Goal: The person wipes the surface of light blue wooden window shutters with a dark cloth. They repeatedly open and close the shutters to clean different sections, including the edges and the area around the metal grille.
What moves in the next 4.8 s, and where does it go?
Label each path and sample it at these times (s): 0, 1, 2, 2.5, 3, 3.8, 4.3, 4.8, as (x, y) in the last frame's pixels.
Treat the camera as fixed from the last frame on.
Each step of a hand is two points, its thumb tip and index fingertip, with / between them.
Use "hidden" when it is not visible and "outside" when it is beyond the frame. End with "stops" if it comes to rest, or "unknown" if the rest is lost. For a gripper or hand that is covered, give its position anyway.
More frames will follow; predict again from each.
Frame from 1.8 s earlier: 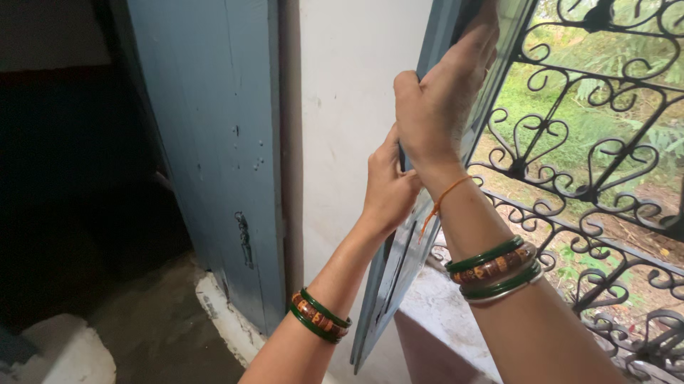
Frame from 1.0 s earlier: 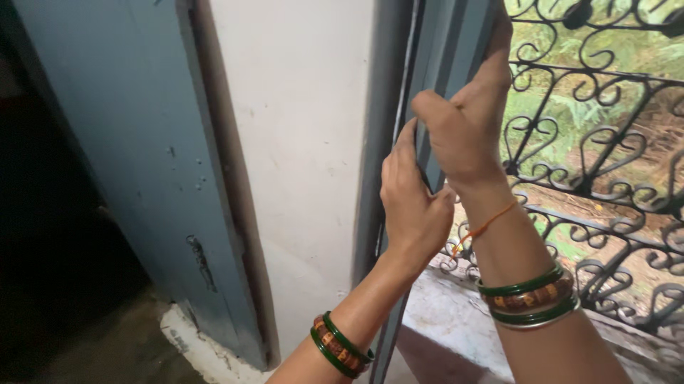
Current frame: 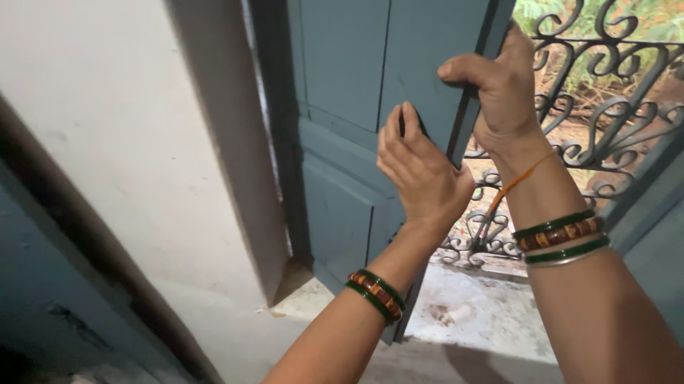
light blue wooden window shutter: (369, 144) (405, 112) (386, 119) (379, 117) (388, 122) stops
light blue wooden window shutter: (654, 245) (654, 245) (654, 245) (654, 245) outside outside outside outside
left hand: (449, 161)/(403, 106) (478, 115)/(443, 84) (468, 115)/(441, 91) (481, 139)/(445, 100) outside outside outside outside
right hand: (447, 69)/(456, 29) (476, 43)/(480, 34) (462, 90)/(469, 85) outside unknown

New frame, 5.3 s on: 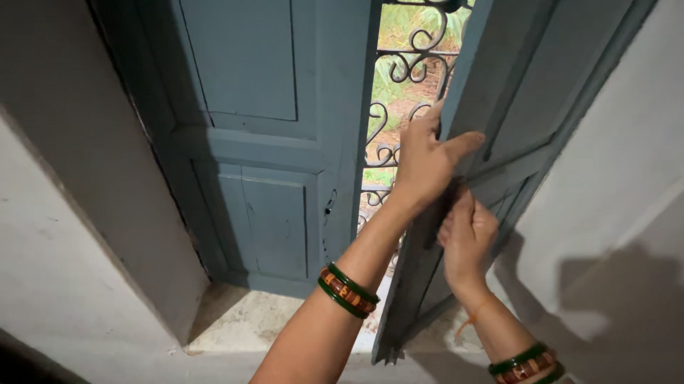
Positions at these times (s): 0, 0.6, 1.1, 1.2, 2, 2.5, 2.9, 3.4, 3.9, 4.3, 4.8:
light blue wooden window shutter: (254, 133) (254, 133) (254, 133) (254, 133) (190, 123) (242, 135) stops
light blue wooden window shutter: (502, 160) (470, 149) (458, 146) (454, 142) (442, 130) (443, 137) (437, 137) (440, 144) (443, 141) (450, 140) (458, 143)
left hand: (478, 137)/(474, 110) (441, 121)/(439, 104) (407, 114)/(407, 98) (402, 112)/(402, 95) (283, 139)/(294, 155) (287, 126)/(280, 123) (327, 92)/(319, 80) (327, 97)/(322, 74) (324, 108)/(322, 94) (326, 109)/(326, 104) (362, 111)/(347, 103)
right hand: (465, 190)/(453, 214) (431, 177)/(418, 196) (398, 164)/(388, 185) (393, 162)/(383, 184) (360, 135)/(359, 152) (355, 141)/(357, 159) (352, 145)/(357, 167) (358, 144)/(359, 156) (357, 142)/(357, 155) (359, 144)/(361, 159) (377, 162)/(376, 169)

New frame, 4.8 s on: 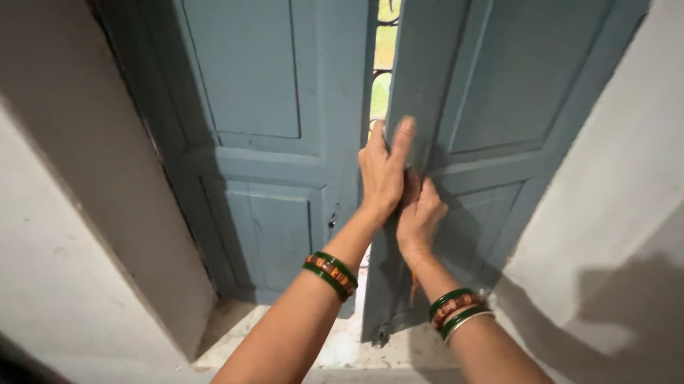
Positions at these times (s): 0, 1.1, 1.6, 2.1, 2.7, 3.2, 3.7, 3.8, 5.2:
light blue wooden window shutter: (260, 149) (260, 149) (260, 149) (260, 149) (260, 149) (260, 149) (260, 149) (260, 149) (270, 167)
light blue wooden window shutter: (486, 158) (522, 175) (518, 188) (543, 193) (646, 208) outside outside (677, 219) (611, 209)
left hand: (406, 129)/(390, 123) (504, 173)/(475, 172) (521, 182)/(494, 181) (540, 184)/(509, 180) (674, 238)/(622, 197) outside outside outside (377, 130)/(374, 86)
right hand: (414, 175)/(412, 182) (495, 201)/(479, 216) (520, 208)/(494, 211) (536, 208)/(508, 213) (648, 233)/(616, 221) outside/(661, 243) (678, 253)/(642, 240) (680, 252)/(638, 237) (351, 85)/(398, 60)

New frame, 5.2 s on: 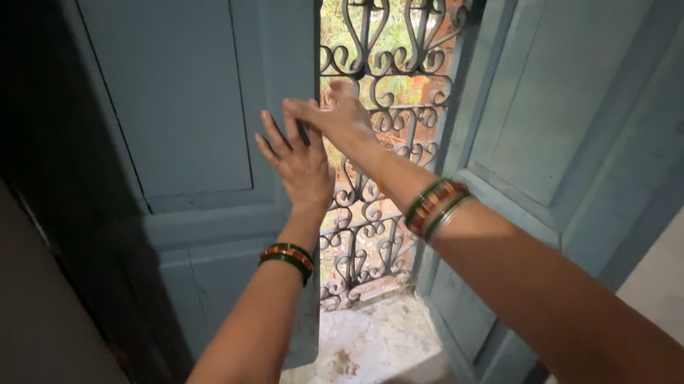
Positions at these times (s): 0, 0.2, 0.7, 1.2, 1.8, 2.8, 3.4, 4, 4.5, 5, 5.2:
light blue wooden window shutter: (203, 203) (203, 202) (212, 193) (211, 200) (214, 206) (209, 235) (189, 245) (178, 239) (168, 242) (129, 260) (118, 261)
left hand: (316, 151)/(309, 106) (312, 149)/(307, 107) (320, 140)/(314, 108) (331, 145)/(324, 115) (346, 156)/(339, 121) (294, 205)/(269, 156) (280, 215)/(213, 178) (280, 215)/(206, 178) (260, 229)/(179, 193) (187, 288)/(69, 261) (128, 315)/outside
right hand: (289, 104)/(328, 82) (263, 75)/(291, 62) (278, 70)/(301, 68) (294, 77)/(302, 73) (306, 75)/(323, 78) (247, 141)/(249, 157) (200, 158)/(217, 178) (194, 157)/(208, 176) (164, 162)/(179, 161) (70, 218)/(103, 144) outside/(63, 150)

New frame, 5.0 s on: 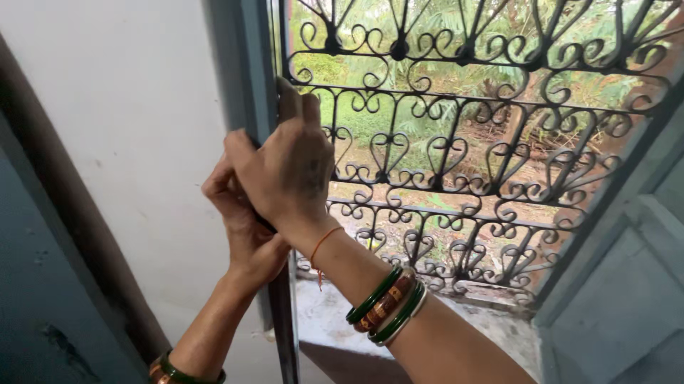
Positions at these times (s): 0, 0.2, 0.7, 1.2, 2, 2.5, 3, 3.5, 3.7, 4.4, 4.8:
light blue wooden window shutter: (265, 187) (246, 185) (209, 187) (206, 190) (210, 196) (210, 186) (261, 192) (354, 183) (369, 180) (383, 157) (381, 145)
left hand: (301, 212)/(235, 166) (260, 218)/(196, 174) (207, 220)/(149, 181) (222, 226)/(192, 172) (232, 228)/(201, 175) (243, 229)/(207, 175) (309, 235)/(244, 173) (435, 209)/(368, 161) (466, 197)/(398, 153) (480, 151)/(444, 124) (467, 131)/(440, 108)
right hand: (243, 133)/(272, 82) (199, 144)/(248, 82) (145, 147)/(197, 82) (154, 155)/(202, 84) (165, 155)/(210, 85) (172, 157)/(209, 86) (245, 165)/(262, 130) (379, 158)/(385, 170) (413, 151)/(414, 150) (452, 126)/(451, 123) (447, 110)/(451, 105)

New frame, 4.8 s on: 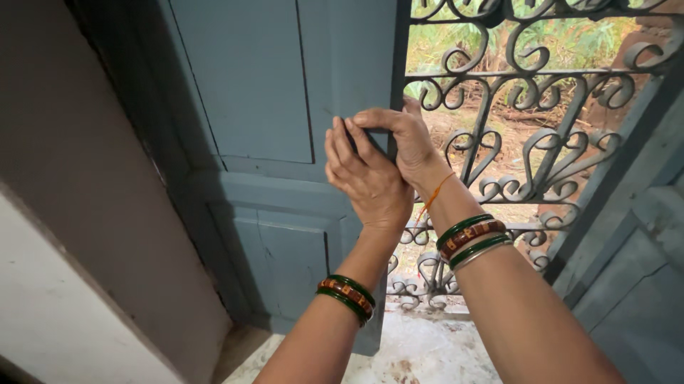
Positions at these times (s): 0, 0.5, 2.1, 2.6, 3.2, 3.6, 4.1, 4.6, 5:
light blue wooden window shutter: (278, 176) (268, 172) (274, 182) (279, 176) (291, 171) (283, 173) (286, 161) stops
light blue wooden window shutter: (641, 251) (641, 251) (641, 251) (641, 251) (641, 251) (641, 251) (641, 251) outside outside
left hand: (395, 144)/(347, 122) (396, 142)/(344, 120) (366, 165)/(331, 131) (368, 258)/(333, 207) (330, 313)/(332, 265) (345, 313)/(350, 289) (433, 379)/(445, 355) outside outside

